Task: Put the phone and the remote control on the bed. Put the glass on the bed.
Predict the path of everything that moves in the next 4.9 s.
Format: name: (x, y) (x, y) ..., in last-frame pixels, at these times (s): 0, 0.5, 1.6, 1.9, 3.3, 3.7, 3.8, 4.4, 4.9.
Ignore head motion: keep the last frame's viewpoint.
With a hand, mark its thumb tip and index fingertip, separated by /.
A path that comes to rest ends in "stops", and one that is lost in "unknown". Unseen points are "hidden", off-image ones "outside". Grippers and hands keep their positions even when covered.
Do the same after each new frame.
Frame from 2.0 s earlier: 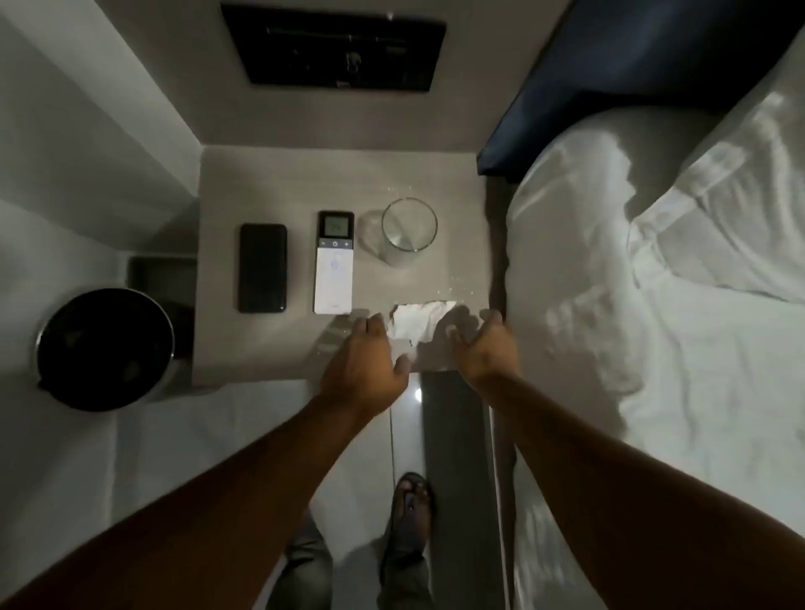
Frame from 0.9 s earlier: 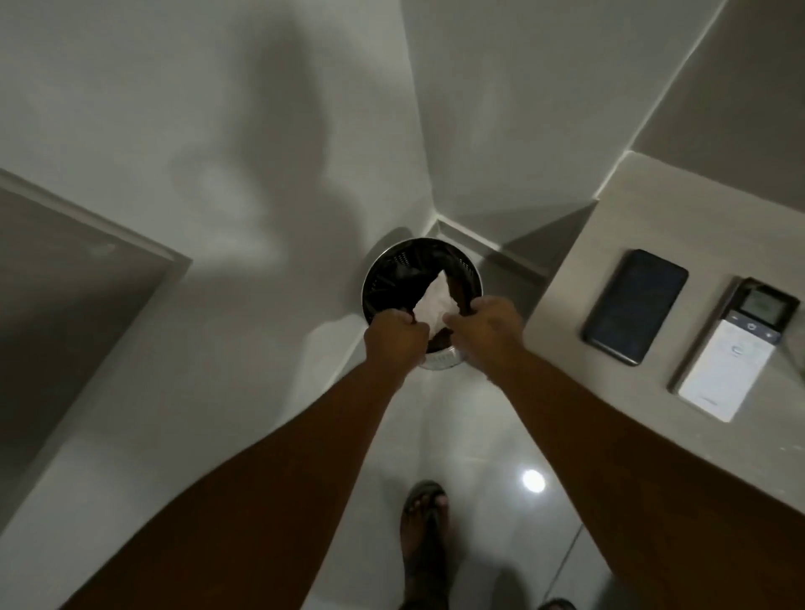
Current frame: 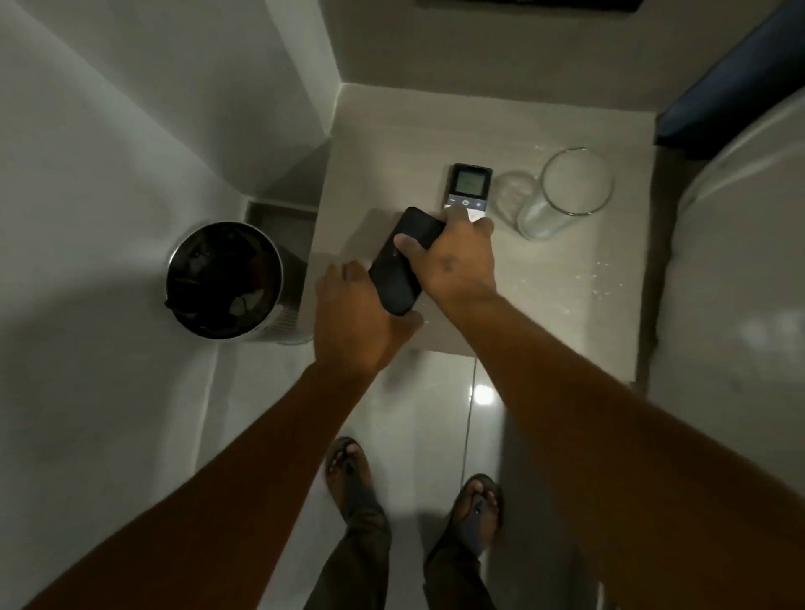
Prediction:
black smartphone: (407, 259) outside hidden hidden outside stops
white and black remote control: (467, 206) (467, 206) (463, 219) (449, 250) outside stops
clear drinking glass: (565, 194) (565, 194) (565, 194) (565, 194) (565, 194) (577, 197) (611, 186) outside outside
left hand: (419, 313)/(374, 275) outside (472, 275)/(432, 253) (464, 312)/(423, 287) (559, 245)/(619, 147) unknown
right hand: (400, 235)/(438, 220) outside (474, 236)/(475, 236) (459, 276)/(462, 283) (566, 273)/(583, 257) (525, 222)/(576, 208) (559, 214)/(616, 196) outside outside

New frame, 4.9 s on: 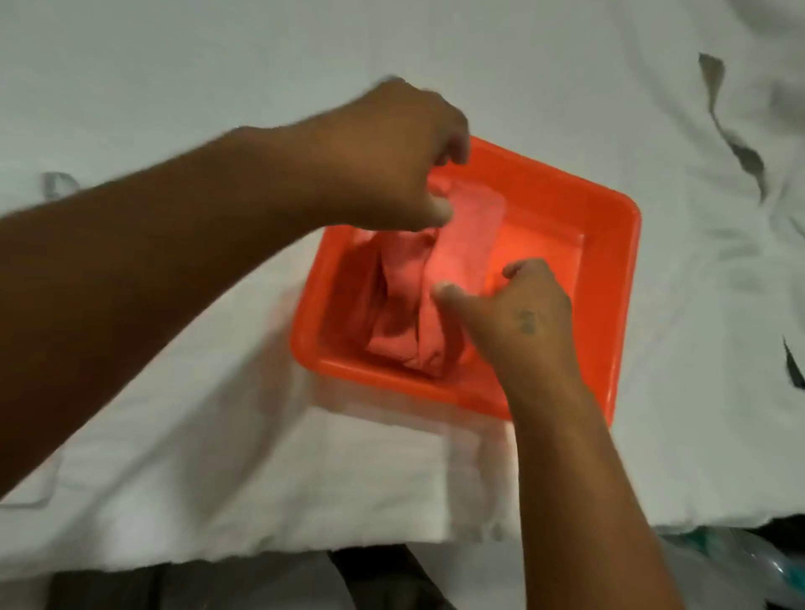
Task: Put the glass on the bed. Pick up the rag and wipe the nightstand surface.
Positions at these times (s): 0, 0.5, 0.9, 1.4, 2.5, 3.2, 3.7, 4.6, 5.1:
coral red rag: (430, 277) (449, 249) outside outside outside outside outside outside outside
left hand: (449, 225)/(453, 162) (460, 221)/(455, 184) outside outside outside outside outside outside outside
right hand: (431, 284)/(491, 278) (432, 305)/(441, 301) outside outside outside outside outside outside outside

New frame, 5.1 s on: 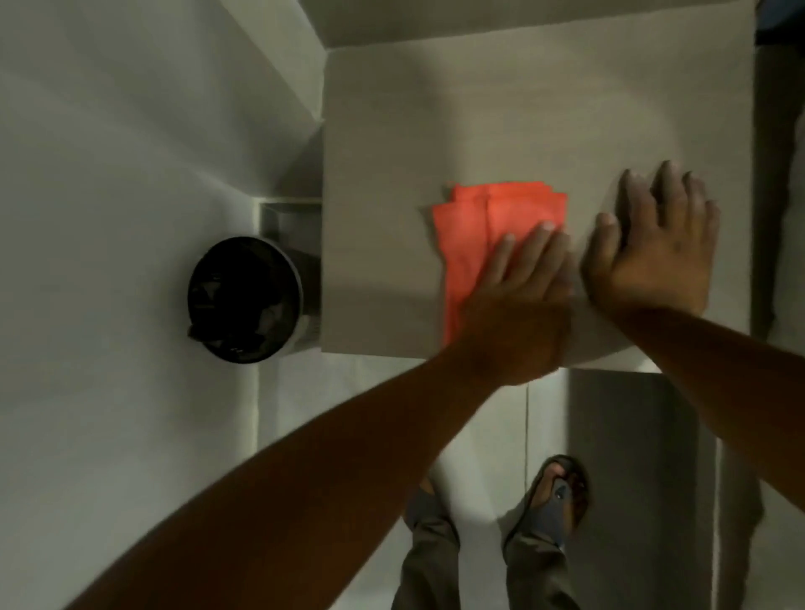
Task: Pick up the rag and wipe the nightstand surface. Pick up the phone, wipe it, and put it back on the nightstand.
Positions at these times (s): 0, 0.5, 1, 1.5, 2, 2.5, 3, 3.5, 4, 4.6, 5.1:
black smartphone: outside outside outside outside outside outside outside outside (536, 251) (404, 257) (434, 271)
coral red rag: (494, 252) (356, 305) (344, 100) (345, 101) (355, 251) (507, 253) (523, 282) (523, 282) (523, 282) (466, 291) (441, 250)
left hand: (566, 315)/(564, 260) (456, 323)/(435, 278) (414, 111)/(369, 62) (410, 139)/(378, 87) (408, 284)/(389, 233) (556, 290)/(549, 233) outside outside (541, 213)/(608, 228) (369, 259)/(394, 251) (421, 265)/(454, 252)
right hand: (610, 219)/(644, 173) (612, 218)/(647, 174) (610, 217)/(645, 173) (610, 215)/(644, 173) (609, 215)/(641, 173) (607, 217)/(636, 173) outside outside (679, 213)/(674, 191) (457, 257)/(447, 220) (422, 222)/(425, 182)

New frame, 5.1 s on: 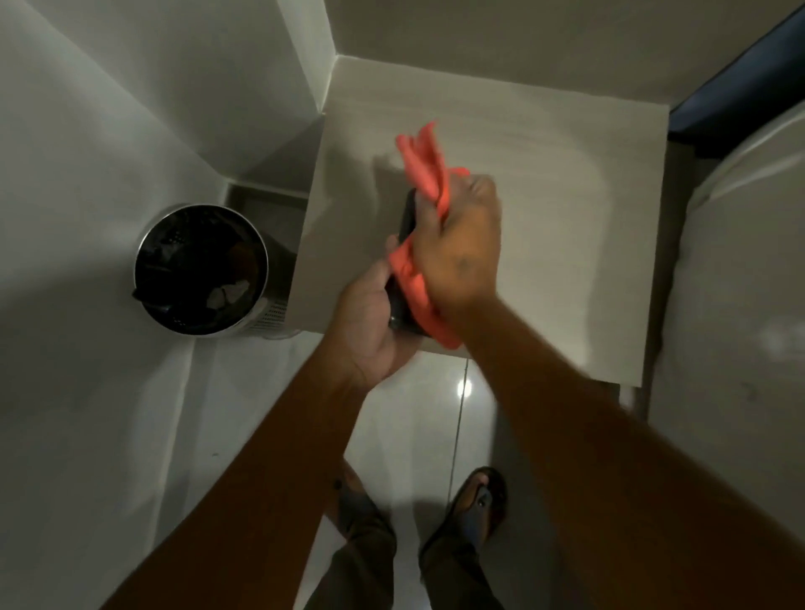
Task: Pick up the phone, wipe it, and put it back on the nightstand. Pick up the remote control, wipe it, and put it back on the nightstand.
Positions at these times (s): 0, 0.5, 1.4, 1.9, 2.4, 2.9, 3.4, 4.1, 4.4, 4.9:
black smartphone: (405, 267) (401, 198) (370, 163) (375, 174) (366, 190) stops
white and black remote control: outside outside outside outside outside outside (465, 255) (484, 331) (477, 341) (457, 208)
coral red rag: (425, 236) (392, 253) (499, 288) (501, 291) (750, 352) (750, 352) (519, 296) (501, 262) (517, 262) (539, 312)
left hand: (403, 251)/(430, 247) (389, 266)/(411, 255) (395, 203)/(352, 178) (403, 213)/(346, 202) outside outside (451, 235)/(501, 242) (480, 290)/(511, 288) (481, 287)/(516, 302) (495, 242)/(467, 233)
right hand: (413, 209)/(418, 180) (375, 255)/(383, 222) (488, 250)/(497, 230) (494, 251)/(501, 227) outside outside (490, 282)/(509, 242) (498, 220)/(492, 184) (508, 234)/(501, 201) (534, 272)/(538, 253)

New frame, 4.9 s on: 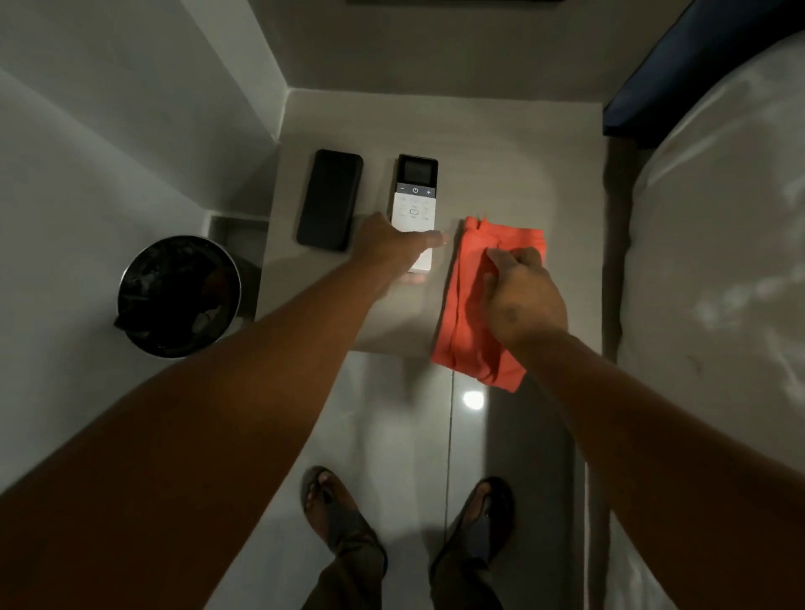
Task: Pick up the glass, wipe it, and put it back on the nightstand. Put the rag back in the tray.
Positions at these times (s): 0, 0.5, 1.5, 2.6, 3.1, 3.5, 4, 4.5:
clear drinking glass: hidden hidden outside (487, 253) (572, 189) (516, 179) (614, 162) hidden
coral red rag: (487, 302) (497, 305) (698, 313) (539, 249) (609, 269) (680, 289) (798, 323) hidden
left hand: (447, 241)/(421, 236) (453, 248)/(390, 243) outside (516, 185)/(531, 221) (585, 224)/(553, 169) (534, 216)/(510, 161) (657, 296)/(627, 299) unknown
right hand: (486, 266)/(491, 248) (504, 273)/(501, 241) outside (545, 227)/(523, 216) unknown

